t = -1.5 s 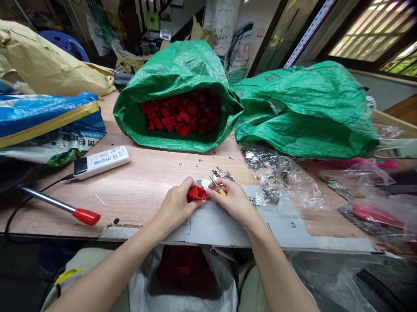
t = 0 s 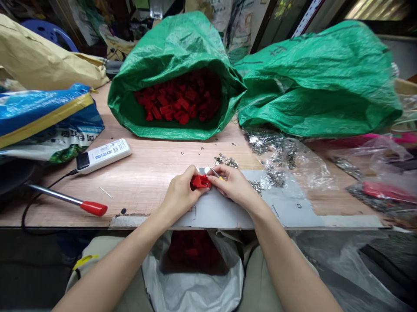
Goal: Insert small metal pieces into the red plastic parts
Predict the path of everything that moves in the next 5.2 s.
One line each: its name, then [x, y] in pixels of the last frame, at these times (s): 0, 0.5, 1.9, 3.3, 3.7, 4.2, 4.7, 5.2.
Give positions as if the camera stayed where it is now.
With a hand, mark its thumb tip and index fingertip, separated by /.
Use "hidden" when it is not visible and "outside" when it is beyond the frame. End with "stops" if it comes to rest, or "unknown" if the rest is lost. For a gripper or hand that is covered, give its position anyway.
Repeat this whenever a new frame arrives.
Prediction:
small yellow-handled screwdriver: [219, 177] [221, 178] [221, 187] stops
left hand: [207, 187]/[200, 181] [206, 187]/[199, 183] [205, 189]/[201, 188] [207, 189]/[201, 185] [206, 190]/[201, 186] [204, 189]/[201, 189] stops
right hand: [208, 176]/[207, 176] [211, 178]/[211, 179] [217, 188]/[214, 193] [216, 186]/[213, 191] stops

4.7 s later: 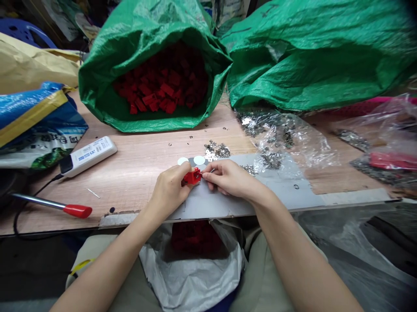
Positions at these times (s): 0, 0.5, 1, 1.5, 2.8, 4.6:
red plastic part: [193, 177] [193, 177] [195, 177] [194, 178] [170, 159] hidden
small yellow-handled screwdriver: [208, 173] [207, 174] [207, 173] [206, 174] [188, 169] hidden
left hand: [193, 178]/[189, 179] [193, 178]/[189, 181] [191, 177]/[190, 183] [192, 178]/[190, 181] [166, 149]/[178, 157] [226, 219]/[225, 206]
right hand: [203, 176]/[202, 180] [203, 175]/[203, 179] [203, 174]/[204, 179] [201, 176]/[205, 178] [184, 172]/[172, 155] [182, 105]/[185, 106]

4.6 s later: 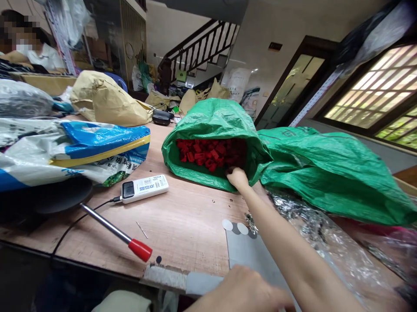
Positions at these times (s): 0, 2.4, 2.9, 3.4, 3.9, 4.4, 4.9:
red plastic part: hidden hidden hidden [237, 229] [241, 231] [242, 234] [244, 235]
small yellow-handled screwdriver: hidden hidden hidden [278, 226] [268, 234] [264, 235] [264, 236]

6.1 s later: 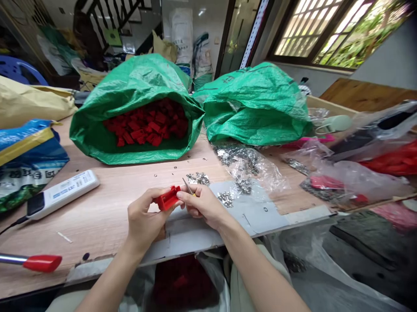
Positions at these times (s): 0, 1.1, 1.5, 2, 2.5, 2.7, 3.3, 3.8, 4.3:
red plastic part: [168, 198] [178, 203] [178, 203] [177, 203] [177, 205] stops
small yellow-handled screwdriver: [192, 192] [229, 192] [228, 193] [201, 200] [196, 200] [195, 199] [199, 205] stops
left hand: [177, 201]/[170, 192] [183, 209]/[181, 201] [183, 209]/[181, 199] [184, 211]/[179, 204] [185, 212]/[178, 206] [186, 212]/[177, 206] [183, 211]/[176, 206] [183, 213]/[177, 208] [183, 213]/[175, 209]
right hand: [177, 194]/[179, 199] [222, 194]/[223, 199] [220, 196]/[219, 197] [190, 201]/[196, 209] [185, 200]/[195, 210] [185, 201]/[194, 210] [194, 204]/[194, 207] [191, 204]/[192, 211] [191, 205]/[189, 211]

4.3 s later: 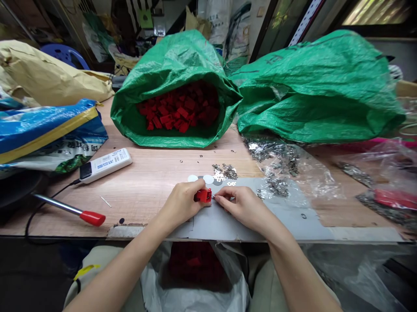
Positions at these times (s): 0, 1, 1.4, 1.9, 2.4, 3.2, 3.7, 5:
red plastic part: [204, 196] [204, 196] [204, 197] [204, 196] [205, 197] [191, 183] [208, 257] hidden
small yellow-handled screwdriver: [223, 198] [222, 198] [219, 198] [220, 198] [220, 198] [214, 197] [233, 185] [237, 174]
left hand: [208, 202]/[200, 197] [208, 203]/[202, 198] [208, 200]/[201, 199] [209, 202]/[200, 198] [206, 199]/[199, 200] [190, 172]/[191, 184] [211, 274]/[213, 257] [197, 176]/[196, 173]
right hand: [218, 196]/[214, 202] [217, 195]/[217, 202] [217, 197]/[216, 204] [215, 196]/[219, 203] [216, 196]/[215, 203] [203, 193]/[191, 184] [227, 164]/[227, 157] [220, 175]/[219, 175]

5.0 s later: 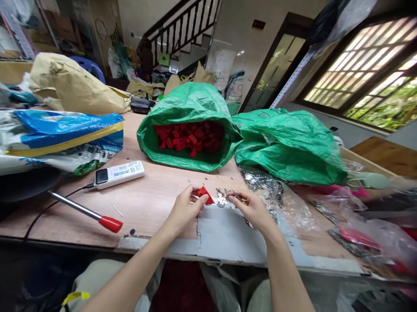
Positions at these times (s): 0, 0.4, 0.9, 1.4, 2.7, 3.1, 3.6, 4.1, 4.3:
red plastic part: [205, 196] [206, 202] [206, 205] [206, 205] [208, 205] [207, 206] [211, 216] stops
small yellow-handled screwdriver: [240, 198] [232, 205] [223, 209] [223, 206] [226, 202] [222, 201] [259, 211] [254, 217] [254, 215]
left hand: [210, 196]/[206, 193] [209, 207]/[207, 201] [205, 209]/[206, 202] [204, 210]/[207, 202] [208, 207]/[213, 198] [206, 210]/[213, 200] [213, 220]/[215, 212] stops
right hand: [227, 198]/[224, 198] [223, 204]/[221, 205] [215, 208]/[211, 209] [215, 207]/[213, 205] [215, 200]/[220, 209] [214, 202]/[213, 207] [248, 209]/[247, 212] [251, 219]/[247, 220] [248, 218]/[247, 220]

